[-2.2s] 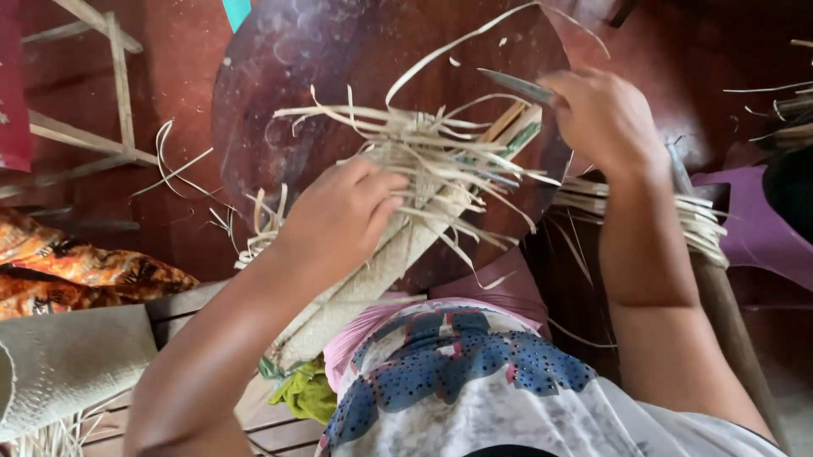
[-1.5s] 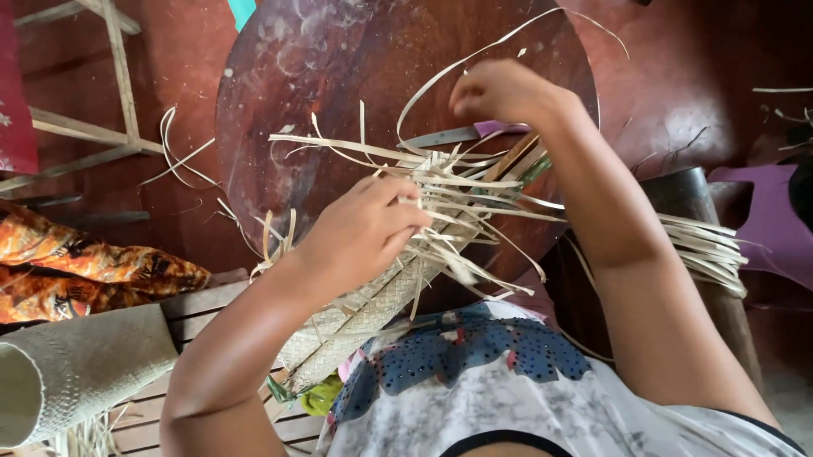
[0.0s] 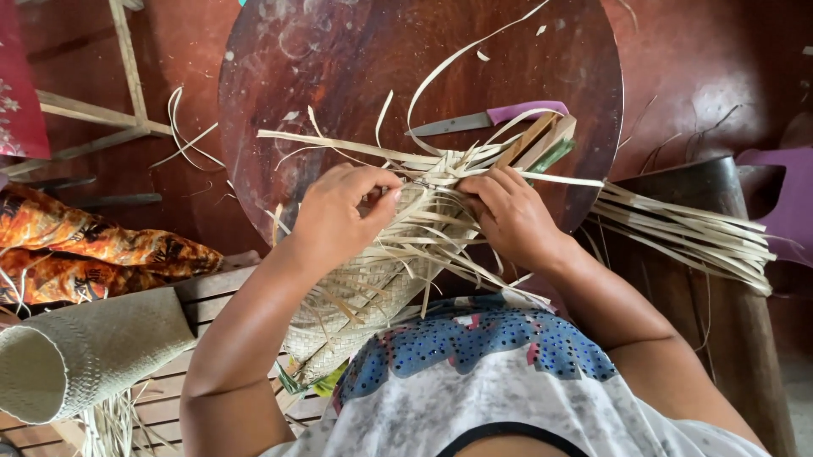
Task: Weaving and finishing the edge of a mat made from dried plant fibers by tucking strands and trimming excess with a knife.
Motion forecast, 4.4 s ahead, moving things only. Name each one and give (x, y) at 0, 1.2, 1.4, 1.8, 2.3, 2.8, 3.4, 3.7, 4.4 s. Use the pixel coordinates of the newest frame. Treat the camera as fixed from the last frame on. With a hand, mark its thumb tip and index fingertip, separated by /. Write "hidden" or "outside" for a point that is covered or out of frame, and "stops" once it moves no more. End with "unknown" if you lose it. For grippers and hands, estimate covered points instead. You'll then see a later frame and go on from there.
partly woven fiber mat on wooden slats: (387, 254) (388, 255) (390, 256) (396, 253) (400, 256) (403, 255) (405, 254) stops
left hand: (398, 193)/(399, 187) (413, 219)/(397, 181) (402, 217)/(386, 202) (426, 198)/(397, 200) (420, 189)/(400, 193) (426, 194)/(417, 177) (430, 191)/(436, 175) (434, 186)/(439, 172) (445, 184)/(441, 174)
right hand: (464, 198)/(460, 186) (470, 197)/(465, 185) (470, 196)/(463, 183) (466, 194)/(460, 182) (473, 197)/(462, 183) (479, 198)/(467, 188) (492, 199)/(478, 190) (489, 200)/(476, 187) (498, 199)/(482, 194)

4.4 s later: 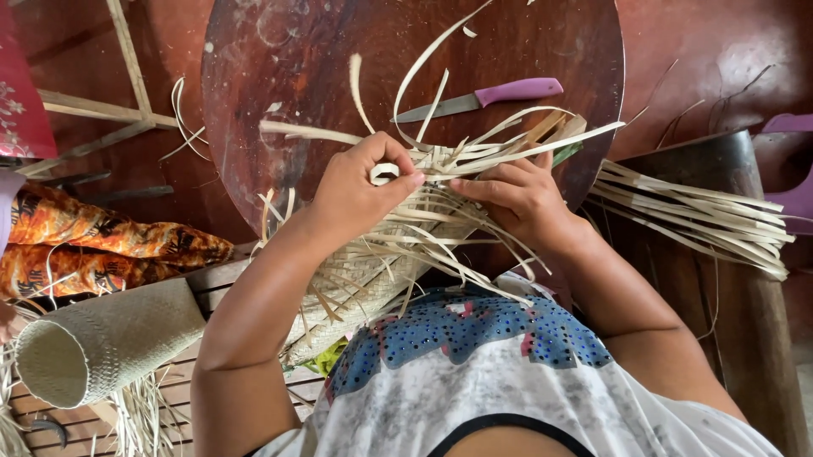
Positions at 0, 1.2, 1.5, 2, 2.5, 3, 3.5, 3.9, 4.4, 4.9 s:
left hand: (416, 179)/(410, 169) (421, 188)/(402, 168) (415, 189)/(394, 168) (419, 189)/(412, 158) (396, 192)/(413, 177) (405, 198)/(406, 188) (416, 195)/(412, 182) (416, 196)/(406, 182) (427, 189)/(416, 169) (427, 197)/(416, 176)
right hand: (474, 192)/(456, 187) (478, 200)/(466, 195) (478, 203)/(466, 198) (473, 202)/(459, 198) (471, 195)/(459, 192) (470, 191)/(453, 190) (483, 193)/(456, 199) (479, 208)/(460, 198) (489, 201)/(467, 197) (491, 209)/(478, 201)

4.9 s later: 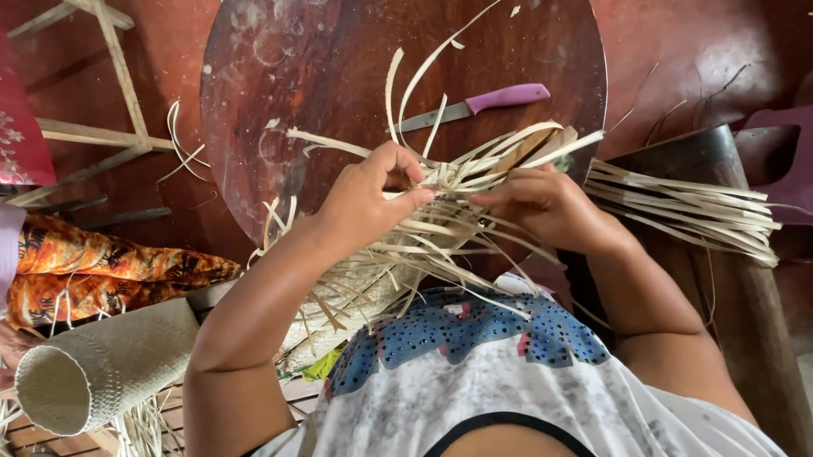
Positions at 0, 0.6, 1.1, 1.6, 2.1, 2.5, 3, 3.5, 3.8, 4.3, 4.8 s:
partly woven fiber mat on wooden slats: (381, 260) (378, 257) (379, 257) (378, 257) (378, 255) (379, 255) (383, 265) (371, 267) (366, 268) (363, 263) (357, 260)
thin metal weaving tool: (457, 197) (486, 197) (503, 198) (538, 195) (551, 189) (534, 191) (546, 227) hidden hidden hidden hidden
left hand: (428, 198)/(416, 178) (408, 198)/(408, 170) (400, 207)/(408, 181) (396, 209)/(404, 186) (393, 205)/(379, 198) (404, 198)/(380, 195) (415, 199)/(404, 205) (401, 217)/(390, 212) (399, 225)/(402, 210) (373, 176)/(390, 194) (384, 191)/(372, 204)
right hand: (490, 208)/(477, 201) (507, 207)/(495, 197) (518, 208)/(514, 196) (550, 197)/(546, 187) (574, 194)/(566, 182) (552, 203)/(543, 189) (551, 229)/(539, 234) (448, 217)/(430, 207) (435, 202)/(431, 189) (432, 202)/(436, 192) (433, 193)/(437, 194)

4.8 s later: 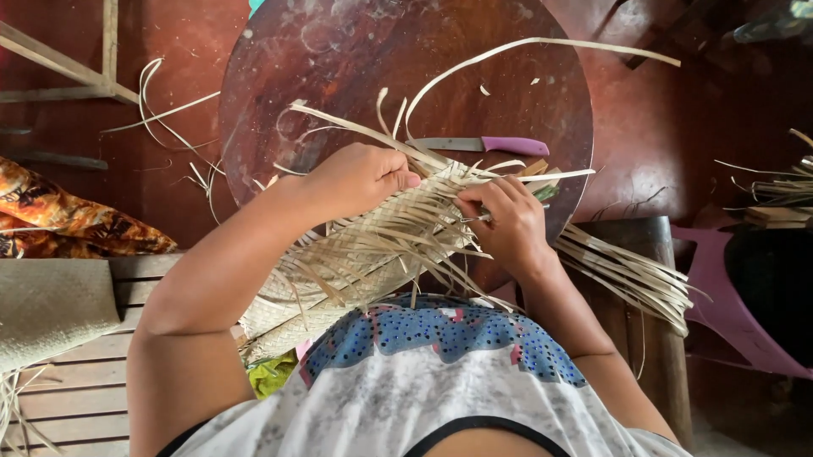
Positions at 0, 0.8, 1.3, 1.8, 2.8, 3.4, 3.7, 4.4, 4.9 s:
partly woven fiber mat on wooden slats: (372, 241) (370, 241) (370, 239) (381, 234) (390, 240) (397, 241) (394, 239) (380, 239) (385, 241)
left hand: (419, 183)/(398, 194) (410, 185)/(404, 200) (403, 183)/(390, 198) (414, 184)/(409, 193) (420, 174)/(399, 166) (442, 195)/(423, 184) (428, 199)/(434, 190) (432, 199)/(433, 199) (428, 189)/(425, 195)
right hand: (459, 197)/(463, 199) (444, 211)/(451, 205) (453, 202)/(471, 214) (470, 188)/(471, 196) (455, 232)/(463, 197) (466, 272)/(454, 222) (518, 220)/(493, 197) (485, 209)/(462, 201) (473, 205)/(459, 199)

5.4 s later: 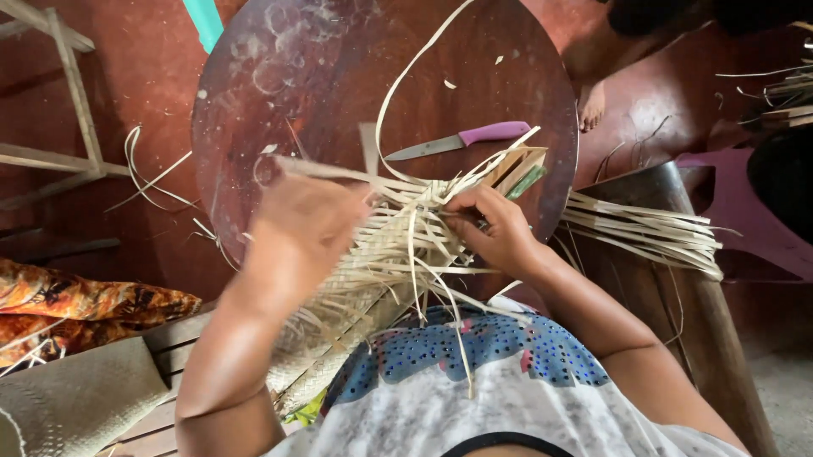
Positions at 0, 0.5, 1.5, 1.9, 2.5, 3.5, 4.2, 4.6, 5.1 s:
partly woven fiber mat on wooden slats: (379, 264) (372, 280) (377, 279) (374, 281) (378, 280) (380, 280) (385, 278) stops
left hand: (365, 216)/(375, 201) (413, 223)/(407, 218) (417, 240)/(422, 226) (408, 214)/(409, 207) (404, 212)/(405, 212) (410, 205)/(410, 203) stops

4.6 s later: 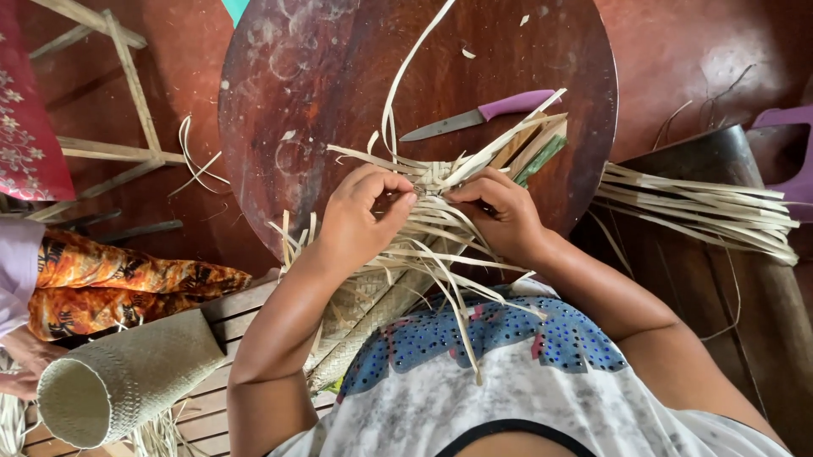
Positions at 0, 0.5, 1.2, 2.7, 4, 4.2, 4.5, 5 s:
thin metal weaving tool: hidden hidden hidden (459, 192) (520, 194) (527, 195) (568, 197) (500, 199)
left hand: (413, 193)/(408, 188) (412, 189)/(409, 184) (409, 191)/(410, 182) (428, 175)/(399, 200) (416, 186)/(387, 220) (410, 182)/(376, 218) (393, 229)/(396, 240) (411, 181)/(413, 194)
right hand: (446, 201)/(448, 195) (445, 196)/(446, 190) (444, 196)/(443, 192) (478, 199)/(463, 195) (544, 202)/(528, 197) (534, 204)/(530, 193) (573, 193)/(564, 184) (471, 206)/(474, 191)

